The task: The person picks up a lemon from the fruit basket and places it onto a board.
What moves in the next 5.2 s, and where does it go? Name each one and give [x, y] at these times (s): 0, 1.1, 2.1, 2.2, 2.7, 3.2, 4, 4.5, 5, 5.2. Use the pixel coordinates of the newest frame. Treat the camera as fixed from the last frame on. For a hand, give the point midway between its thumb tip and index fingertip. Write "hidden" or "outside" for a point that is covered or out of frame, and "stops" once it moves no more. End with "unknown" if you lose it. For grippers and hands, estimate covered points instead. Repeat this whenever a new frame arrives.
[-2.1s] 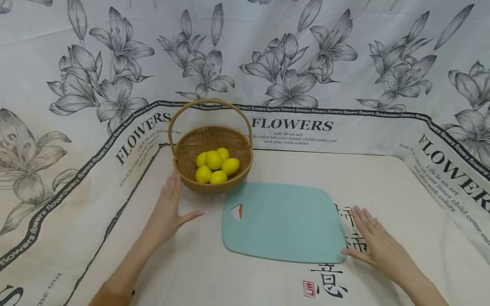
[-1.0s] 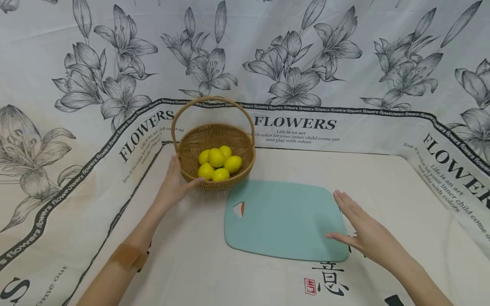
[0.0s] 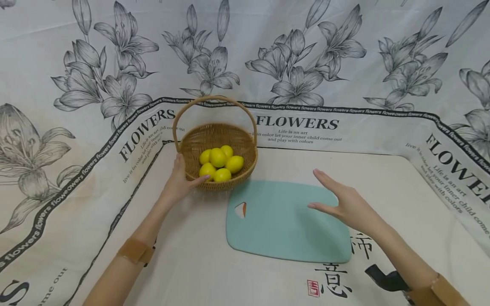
yellow lemon: [217, 157] [217, 157] [217, 157] [216, 157] [216, 156] [216, 156] [216, 151] [226, 150] [258, 157] [269, 162]
right hand: [319, 187] [248, 147] [221, 149] [222, 150] [222, 153] [222, 152] [221, 147] [233, 147] [265, 155] [274, 160]

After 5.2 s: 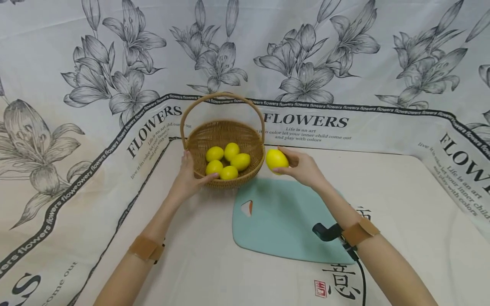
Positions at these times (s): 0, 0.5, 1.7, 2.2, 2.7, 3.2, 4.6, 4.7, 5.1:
yellow lemon: [277, 161] [277, 180] [267, 185] stops
right hand: [283, 159] [282, 176] [277, 180] [276, 183] [278, 178] [277, 170] [232, 157] [231, 161] [232, 170]

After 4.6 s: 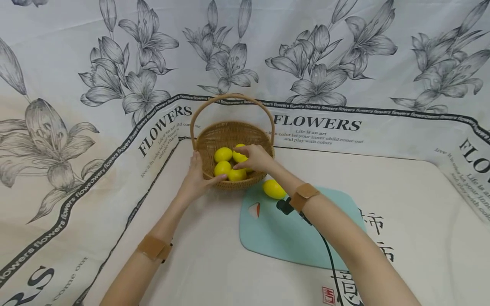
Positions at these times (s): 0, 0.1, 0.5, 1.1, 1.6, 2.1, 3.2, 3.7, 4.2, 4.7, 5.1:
yellow lemon: [237, 175] [237, 175] [237, 175] [235, 175] [237, 174] [237, 167] [264, 152] [290, 158] [307, 178] [311, 191] [311, 193]
right hand: [241, 158] [240, 162] [241, 171] [241, 173] [243, 172] [243, 166] [269, 151] [295, 157] [312, 175] [315, 188] [315, 190]

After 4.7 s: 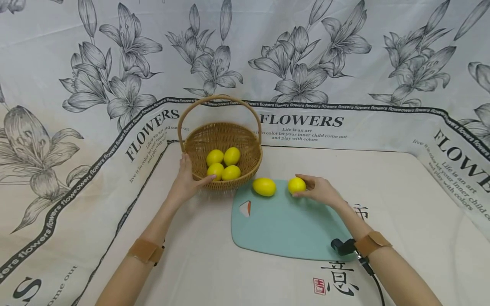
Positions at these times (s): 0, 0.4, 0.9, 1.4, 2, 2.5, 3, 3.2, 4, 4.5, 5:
right hand: [302, 184] [302, 185] [302, 186] [303, 186] [302, 177] [281, 156] [251, 142] [242, 144] [232, 168] [235, 173] [232, 168]

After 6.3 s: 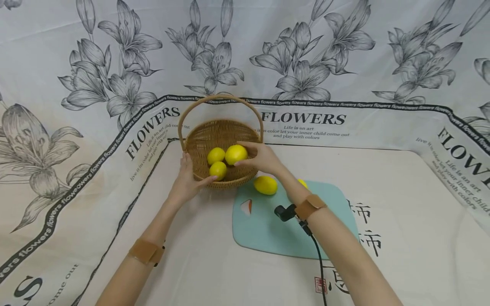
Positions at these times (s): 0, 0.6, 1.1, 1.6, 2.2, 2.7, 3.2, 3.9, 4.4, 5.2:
yellow lemon: [236, 156] [264, 153] [296, 161] [327, 178] [329, 189] [324, 192] stops
right hand: [244, 153] [272, 151] [304, 159] [335, 175] [336, 186] [335, 188] [335, 189] [320, 161] [267, 142] [222, 145]

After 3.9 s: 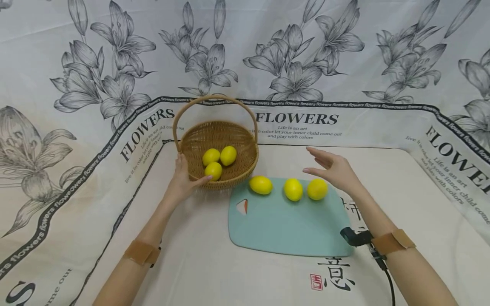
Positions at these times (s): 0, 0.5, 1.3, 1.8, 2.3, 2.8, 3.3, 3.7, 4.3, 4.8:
yellow lemon: [214, 171] [214, 171] [214, 171] [214, 171] [210, 171] [210, 171] [210, 171] [210, 171] [209, 169] [214, 157]
right hand: [313, 159] [262, 142] [217, 146] [218, 161] [218, 167] [218, 168] [218, 168] [217, 168] [216, 166] [221, 154]

